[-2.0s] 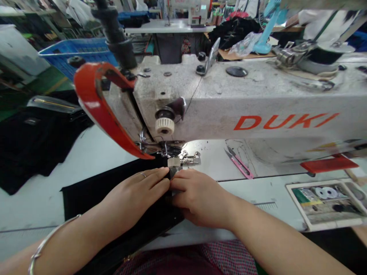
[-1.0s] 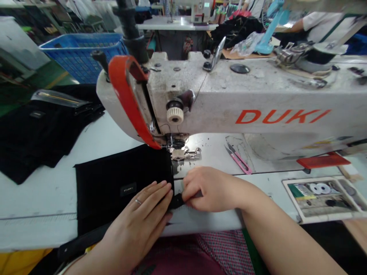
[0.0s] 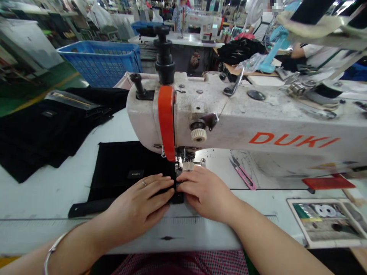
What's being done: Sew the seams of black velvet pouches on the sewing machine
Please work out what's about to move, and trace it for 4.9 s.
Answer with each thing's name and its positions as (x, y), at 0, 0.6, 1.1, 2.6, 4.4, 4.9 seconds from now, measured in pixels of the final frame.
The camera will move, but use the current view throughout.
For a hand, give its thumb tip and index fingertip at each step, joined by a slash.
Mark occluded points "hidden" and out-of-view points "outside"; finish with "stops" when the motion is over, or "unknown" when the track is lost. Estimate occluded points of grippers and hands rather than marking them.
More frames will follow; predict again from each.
black velvet zipper pouch: (131, 176) (137, 154) (135, 158) (134, 149) hidden hidden
left hand: (166, 203)/(176, 193) (166, 178)/(175, 171) (168, 177)/(173, 174) (168, 164)/(170, 163) unknown
right hand: (186, 191)/(178, 193) (187, 178)/(179, 177) (184, 175)/(187, 178) (183, 174)/(178, 175) (292, 96)/(296, 87) (317, 131)/(313, 120)

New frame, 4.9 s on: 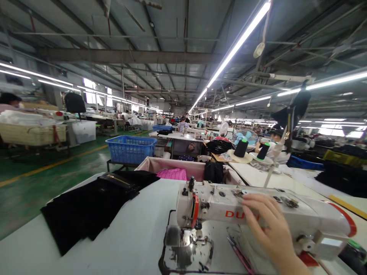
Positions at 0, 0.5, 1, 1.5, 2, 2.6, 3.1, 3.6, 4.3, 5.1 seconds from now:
black velvet zipper pouch: (95, 205) (95, 205) (99, 200) (110, 225) (135, 274) outside outside outside outside outside
right hand: (247, 210)/(243, 205) outside outside outside outside outside outside outside outside outside

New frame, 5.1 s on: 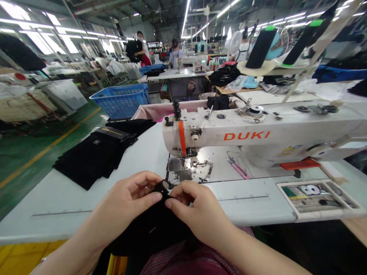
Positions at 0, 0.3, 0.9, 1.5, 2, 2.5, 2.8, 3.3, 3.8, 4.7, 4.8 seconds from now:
black velvet zipper pouch: (150, 225) (149, 227) (144, 217) (150, 188) (151, 184) (150, 182) (149, 182) (150, 179) (151, 179) stops
left hand: (162, 193)/(162, 184) (160, 193)/(158, 184) (167, 175)/(168, 173) (179, 172)/(183, 168) (179, 173)/(184, 168) (179, 173)/(185, 169) (179, 173)/(185, 169) (179, 172)/(185, 168) (175, 209)/(186, 185) (164, 187)/(169, 178) (163, 186)/(168, 178)
right hand: (168, 203)/(171, 203) (165, 207)/(173, 205) (171, 209)/(163, 203) (187, 189)/(181, 186) (187, 185)/(181, 182) (187, 185)/(181, 184) (186, 185)/(181, 184) (186, 185)/(181, 185) (210, 180)/(193, 175) (183, 211)/(183, 205) (185, 208)/(184, 212)

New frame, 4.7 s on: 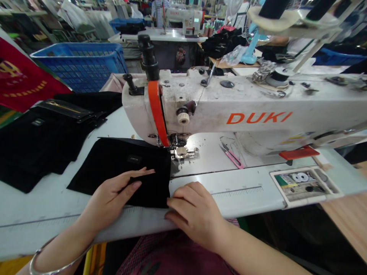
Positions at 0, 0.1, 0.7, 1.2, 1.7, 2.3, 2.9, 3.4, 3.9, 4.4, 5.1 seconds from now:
black velvet zipper pouch: (125, 172) (126, 172) (125, 175) (125, 176) (127, 164) (130, 162) (130, 162) (130, 162) (129, 162) (128, 151) (130, 150)
left hand: (142, 183)/(150, 171) (140, 182)/(148, 171) (151, 198)/(169, 187) (161, 197)/(176, 173) (161, 187)/(174, 166) (156, 196)/(173, 190) (162, 197)/(173, 192) (164, 194)/(172, 192) (159, 198)/(171, 194) (159, 182)/(171, 182) (161, 181)/(170, 178)
right hand: (167, 212)/(167, 205) (170, 208)/(168, 212) (173, 208)/(171, 205) (173, 209)/(171, 213) (172, 194)/(169, 195) (177, 200)/(172, 201) (178, 201)/(174, 203) (178, 198)/(174, 199) (178, 202)/(172, 200) (174, 191)/(168, 188) (181, 142)/(183, 139)

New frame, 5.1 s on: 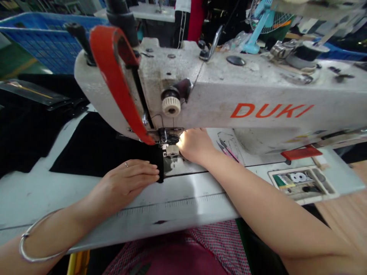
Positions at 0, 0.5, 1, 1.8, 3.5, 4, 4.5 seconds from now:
black velvet zipper pouch: (112, 147) (108, 150) (109, 150) (110, 148) (56, 132) (118, 212) (114, 212)
left hand: (150, 182)/(161, 179) (151, 182)/(160, 179) (152, 184)/(161, 182) (151, 182)/(160, 180) (126, 141)/(140, 142) (146, 189)/(153, 175) (136, 179)/(145, 165)
right hand: (174, 137)/(177, 134) (171, 190)/(164, 188) (171, 192)/(163, 188) (170, 192)/(161, 187) (179, 163)/(179, 162) (174, 168)/(166, 169) (159, 188)/(157, 174)

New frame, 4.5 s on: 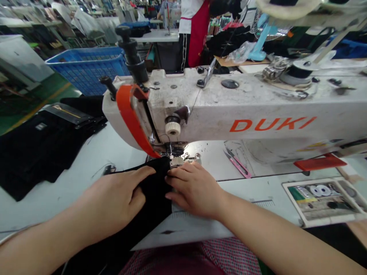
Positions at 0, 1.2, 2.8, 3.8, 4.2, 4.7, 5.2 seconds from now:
black velvet zipper pouch: (126, 218) (137, 215) (123, 230) (132, 224) (136, 225) (134, 214) (134, 209)
left hand: (146, 187)/(155, 174) (150, 179)/(166, 164) unknown
right hand: (167, 197)/(165, 183) (165, 206)/(164, 174) (159, 208)/(162, 192) (175, 226)/(167, 214) (170, 251)/(163, 224) (173, 245)/(160, 222) (182, 266)/(180, 267)

